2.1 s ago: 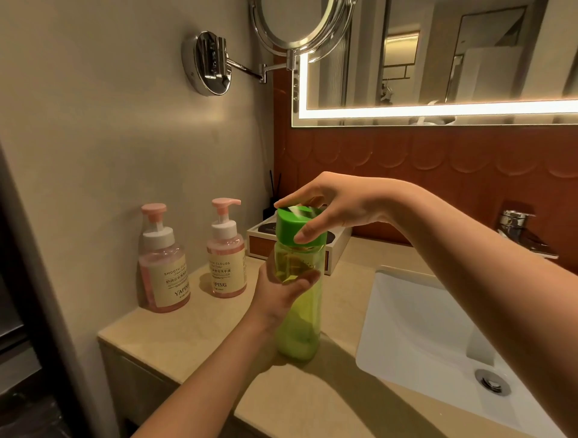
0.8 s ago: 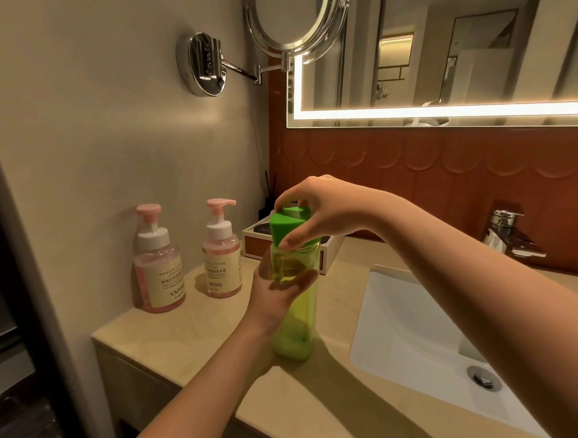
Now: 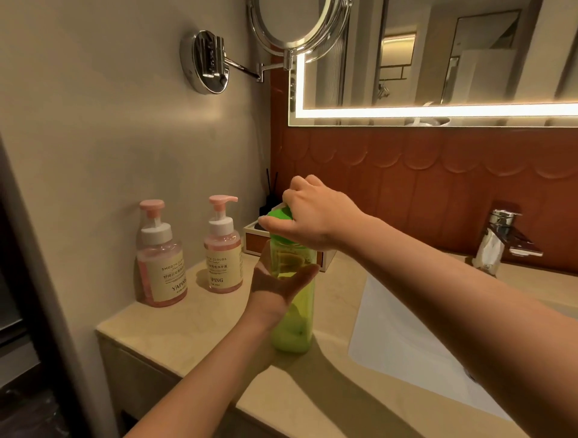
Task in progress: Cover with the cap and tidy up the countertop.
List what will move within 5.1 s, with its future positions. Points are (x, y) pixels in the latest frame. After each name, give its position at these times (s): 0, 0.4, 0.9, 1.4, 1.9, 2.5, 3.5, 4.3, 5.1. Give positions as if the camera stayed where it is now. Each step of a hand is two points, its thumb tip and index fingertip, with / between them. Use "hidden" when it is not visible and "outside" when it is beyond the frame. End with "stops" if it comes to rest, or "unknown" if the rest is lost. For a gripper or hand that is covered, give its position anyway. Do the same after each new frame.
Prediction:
translucent green water bottle: (293, 296) (295, 295) (294, 301) (295, 298) (297, 296) (298, 297) (294, 298) (277, 256) (273, 244)
green bottle cap: (290, 224) (289, 225) (297, 225) (291, 225) (300, 225) (299, 229) (295, 228) (278, 203) (272, 197)
left hand: (320, 270)/(297, 244) (321, 264)/(298, 238) (315, 288)/(303, 254) (327, 271)/(300, 244) (321, 272)/(303, 241) (324, 264)/(306, 240) (306, 281)/(300, 254) (289, 239)/(265, 214) (285, 245)/(263, 224)
right hand: (256, 213)/(283, 210) (260, 207)/(276, 212) (281, 239)/(263, 216) (256, 222)/(296, 220) (280, 228)/(283, 218) (279, 225)/(270, 212) (273, 239)/(273, 212) (269, 211)/(277, 187) (318, 239)/(322, 244)

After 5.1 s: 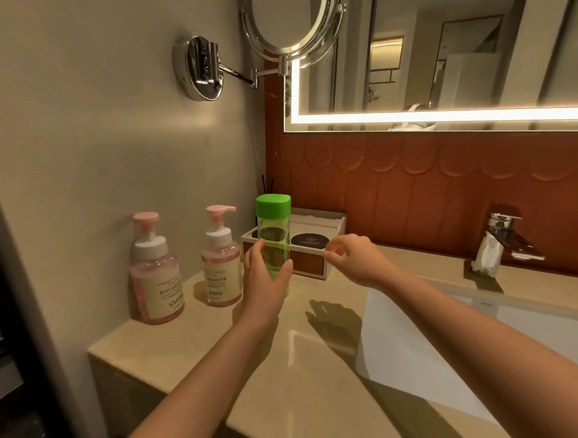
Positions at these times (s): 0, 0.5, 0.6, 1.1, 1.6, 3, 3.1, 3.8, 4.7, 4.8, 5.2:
left hand: (287, 257)/(263, 235) (390, 354)/(393, 351) (429, 374)/(430, 368) outside outside outside outside outside outside outside outside
right hand: (321, 250)/(324, 254) (445, 350)/(440, 353) (490, 373)/(484, 374) outside outside unknown

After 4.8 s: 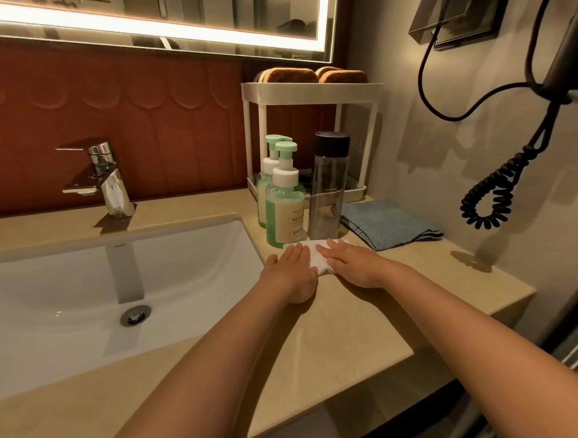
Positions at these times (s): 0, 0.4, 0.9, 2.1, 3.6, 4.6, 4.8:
folded white tissue: (317, 256) (334, 296) (232, 403) hidden hidden hidden hidden
left hand: (315, 264)/(306, 243) (328, 300)/(319, 270) (243, 383)/(240, 329) outside unknown
right hand: (325, 257)/(315, 242) (345, 294)/(330, 272) (270, 366)/(252, 328) outside outside outside outside

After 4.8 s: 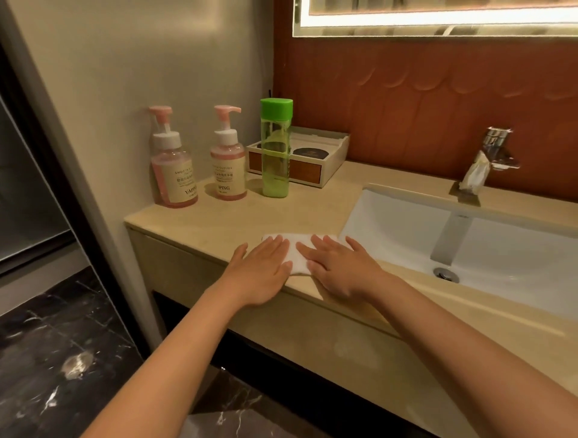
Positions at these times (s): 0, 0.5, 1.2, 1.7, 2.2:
folded white tissue: (296, 254) (451, 327) outside outside outside
left hand: (288, 258)/(287, 235) (460, 357)/(444, 297) outside outside outside
right hand: (304, 257)/(293, 239) (467, 347)/(447, 300) outside unknown

